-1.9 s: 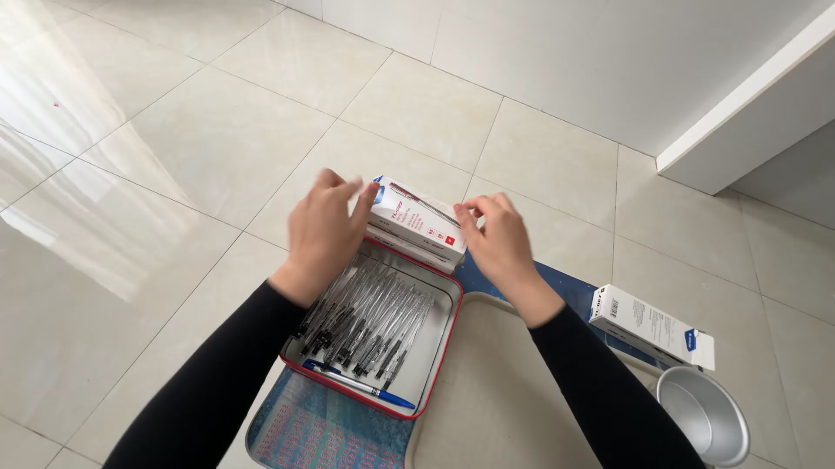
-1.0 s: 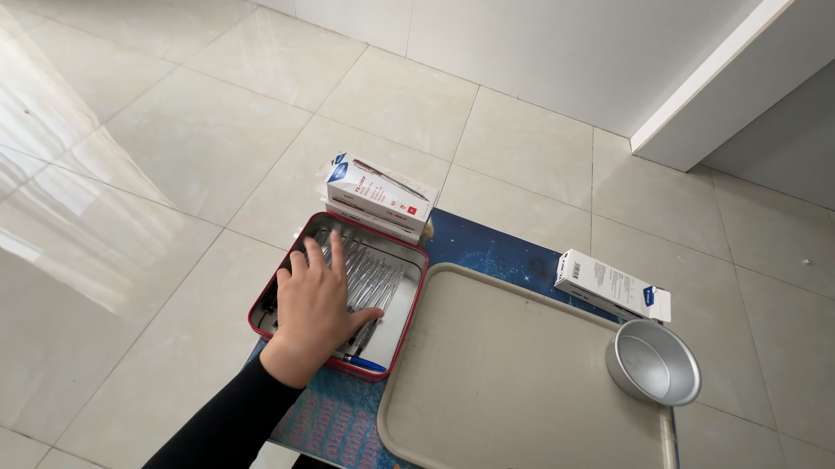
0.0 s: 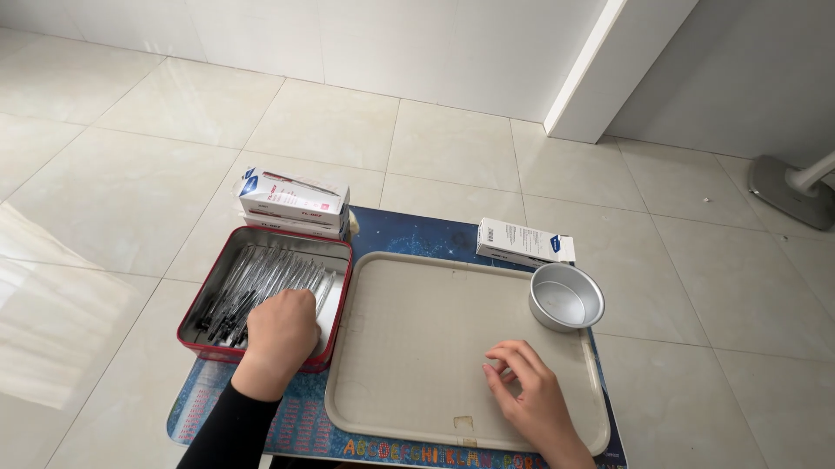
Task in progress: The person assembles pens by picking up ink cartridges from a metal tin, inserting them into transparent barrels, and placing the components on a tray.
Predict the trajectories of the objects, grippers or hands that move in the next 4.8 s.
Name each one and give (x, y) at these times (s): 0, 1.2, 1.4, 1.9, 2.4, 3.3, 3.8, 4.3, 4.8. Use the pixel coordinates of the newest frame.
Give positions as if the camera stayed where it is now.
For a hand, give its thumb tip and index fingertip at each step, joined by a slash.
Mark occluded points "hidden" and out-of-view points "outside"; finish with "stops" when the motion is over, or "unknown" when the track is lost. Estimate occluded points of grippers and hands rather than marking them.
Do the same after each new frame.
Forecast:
clear pen barrel: hidden (464, 386) (464, 387) (466, 390) (474, 381) (484, 364) (509, 369) (498, 372) (579, 342)
black pen clicker: hidden (428, 381) (428, 383) (431, 385) (414, 366) (382, 271) stops
thin ink cartridge: hidden hidden hidden hidden hidden hidden (443, 374) (432, 373) (420, 366)
left hand: (289, 326)/(300, 327) (418, 388)/(424, 378) (419, 393)/(423, 380) (423, 390)/(422, 388) (393, 364)/(393, 371) (436, 384)/(447, 371) (405, 379)/(415, 378) (402, 379)/(411, 376) (386, 374)/(396, 367)
right hand: (487, 369)/(484, 361) (456, 388)/(447, 365) (459, 389)/(449, 376) (458, 392)/(451, 380) (463, 386)/(456, 372) (484, 362)/(466, 370) (509, 377)/(493, 364) (485, 371)/(475, 368) (566, 352)/(568, 329)

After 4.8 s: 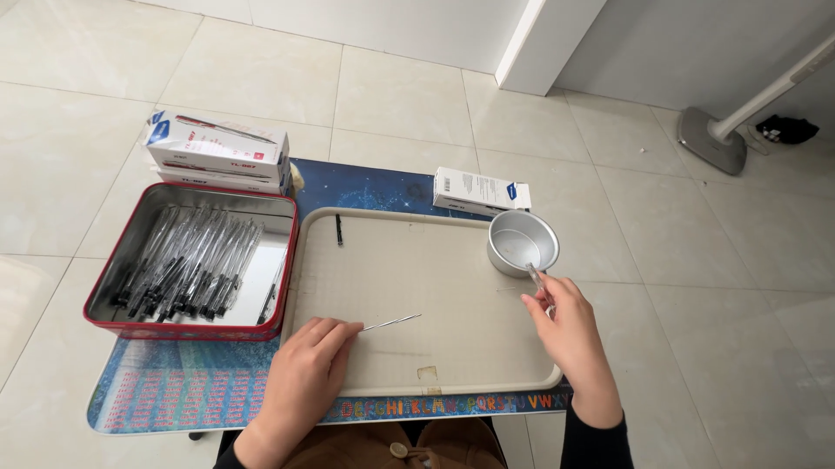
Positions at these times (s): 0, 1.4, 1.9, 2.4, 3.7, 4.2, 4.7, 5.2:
clear pen barrel: (540, 287) (523, 305) (549, 275) (545, 289) (515, 373) stops
clear pen barrel: hidden hidden hidden hidden hidden hidden (263, 254) (432, 327)
thin ink cartridge: (384, 324) (387, 330) (386, 332) (373, 330) (356, 385) stops
left hand: (348, 337)/(358, 328) (352, 342)/(363, 332) (352, 342)/(362, 334) (340, 341)/(350, 330) (300, 371)/(313, 363) (221, 304)/(224, 295) (233, 290)/(219, 295) (406, 330)/(401, 331)
right hand: (528, 298)/(530, 275) (523, 307)/(523, 307) (543, 275)/(544, 284) (546, 299)/(535, 299) (521, 375)/(506, 351) (478, 358)/(467, 319) (458, 361)/(445, 329) (424, 330)/(419, 321)

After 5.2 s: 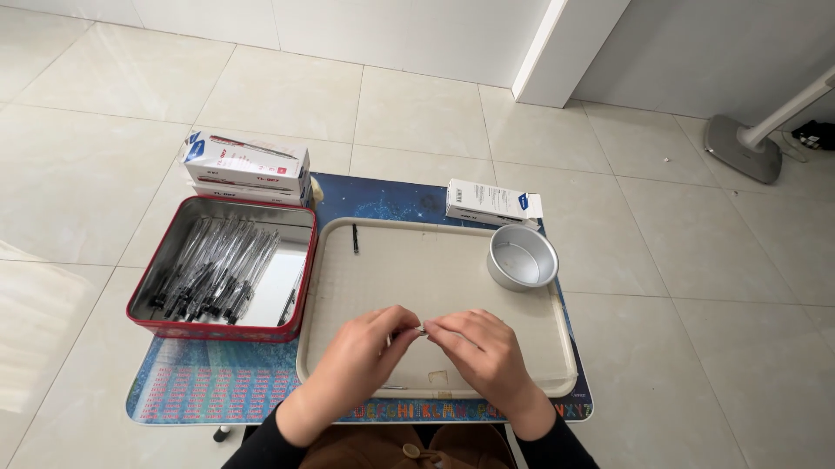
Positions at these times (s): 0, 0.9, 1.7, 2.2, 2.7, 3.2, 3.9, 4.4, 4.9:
clear pen barrel: (441, 331) (443, 335) (445, 328) (439, 332) (455, 324) (493, 344) (554, 278) (521, 352) (529, 364)
black pen clicker: hidden (409, 333) (386, 320) (329, 257) (346, 255) stops
thin ink cartridge: hidden hidden hidden hidden (411, 342) (409, 343) (386, 348) stops
left hand: (416, 334)/(412, 335) (400, 337)/(393, 344) (370, 319)/(366, 330) (328, 288)/(341, 272) (395, 350)/(402, 340) (364, 355)/(372, 352) (337, 359)/(359, 350) (328, 368)/(351, 368) (337, 355)/(352, 360)
right hand: (433, 334)/(427, 324) (433, 340)/(430, 329) (437, 333)/(431, 322) (433, 337)/(426, 327) (441, 332)/(430, 332) (475, 346)/(460, 324) (532, 285)/(538, 267) (528, 358)/(505, 342) (530, 302)/(524, 275)

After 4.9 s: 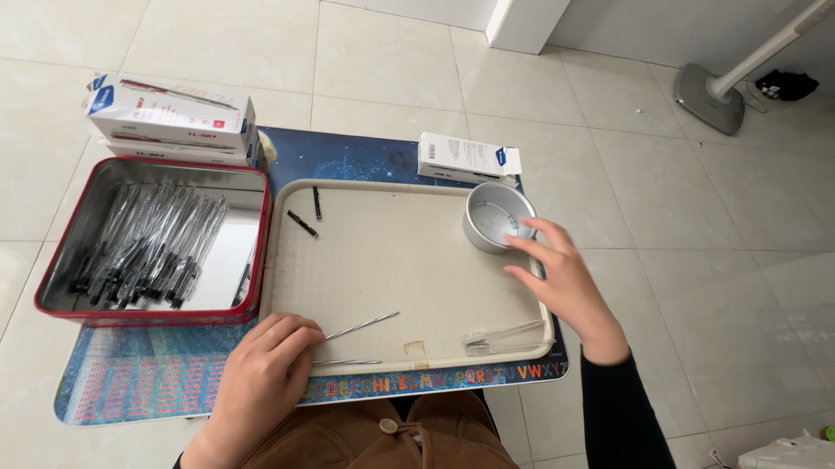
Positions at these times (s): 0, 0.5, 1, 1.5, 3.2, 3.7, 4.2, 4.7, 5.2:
round metal bowl: (498, 218) (507, 207) (522, 200) (527, 183) hidden hidden hidden hidden hidden
left hand: (300, 339)/(318, 343) (367, 305)/(383, 311) (517, 259)/(507, 162) (533, 219)/(510, 147) (381, 378)/(393, 370) (394, 391)/(402, 377) (35, 263)/(14, 243) outside/(83, 305) outside/(80, 294)
right hand: (510, 269)/(504, 240) (532, 224)/(529, 213) (537, 213)/(534, 203) (563, 203)/(551, 199) (491, 410)/(493, 410) unknown

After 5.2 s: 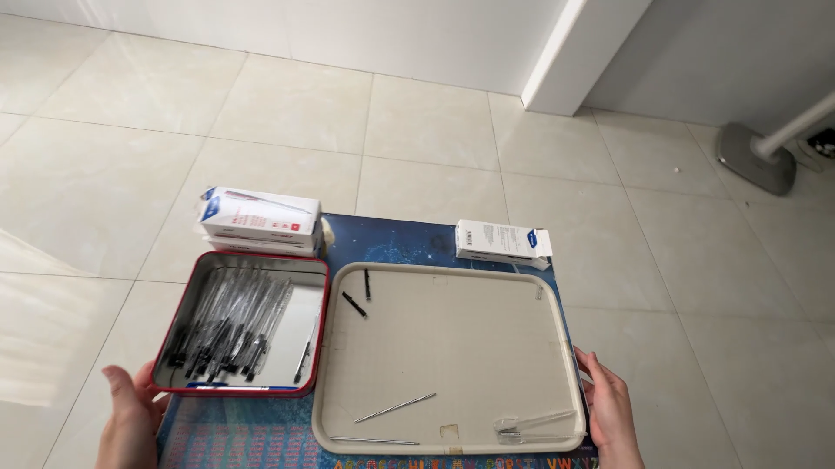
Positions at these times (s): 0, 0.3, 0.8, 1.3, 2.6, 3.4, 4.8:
clear pen barrel: hidden hidden hidden hidden (450, 388) (453, 387) (479, 381)
black pen clicker: hidden hidden hidden hidden (412, 385) (346, 318) (352, 307)
left hand: (106, 366)/(172, 356) (107, 372)/(167, 359) (262, 358)/(250, 362) (244, 355)/(255, 348) (398, 380)/(392, 391) (335, 363)/(351, 351) (388, 404)/(400, 397)
right hand: (590, 354)/(572, 349) (590, 353)/(571, 349) (603, 342)/(615, 329) (499, 369)/(495, 350) (438, 400)/(430, 379) (441, 395)/(434, 385) (451, 388)/(448, 388)

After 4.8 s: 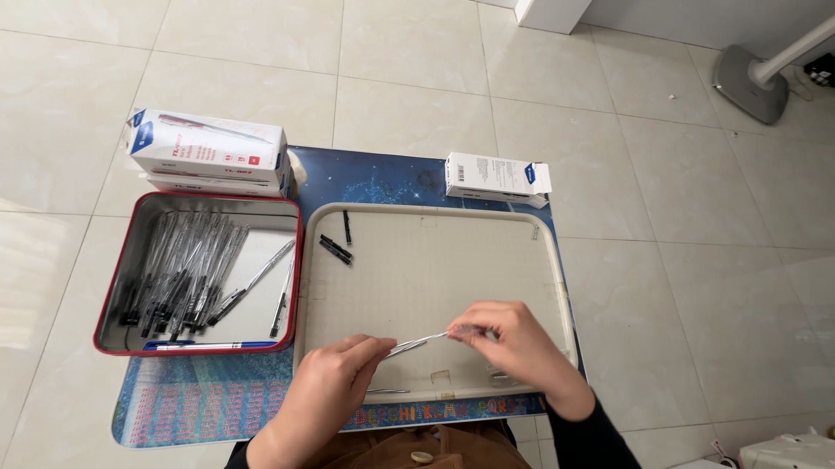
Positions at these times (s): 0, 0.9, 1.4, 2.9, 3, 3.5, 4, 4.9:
clear pen barrel: (480, 331) (569, 250) (517, 357) (542, 356) stops
clear pen barrel: (257, 278) (257, 278) (257, 278) (251, 279) (261, 273) (433, 371) (442, 361) (448, 350)
black pen clicker: (221, 313) (221, 313) (221, 313) hidden hidden hidden (410, 361) (403, 350)
thin ink cartridge: (395, 352) (395, 352) (396, 369) (385, 381) stops
thin ink cartridge: (415, 341) (372, 363) (387, 369) (370, 389) stops
left hand: (379, 354)/(391, 347) (302, 392)/(327, 370) (375, 371)/(366, 377) (252, 301)/(231, 304) (254, 296)/(237, 306) (422, 384)/(399, 372) (405, 371)/(402, 362) (389, 349)/(383, 363)
right hand: (448, 338)/(444, 338) (555, 251)/(560, 237) (514, 365)/(497, 354) (463, 359)/(455, 335) (464, 360)/(454, 336) (435, 373)/(439, 337) (440, 373)/(424, 347) (434, 356)/(435, 350)

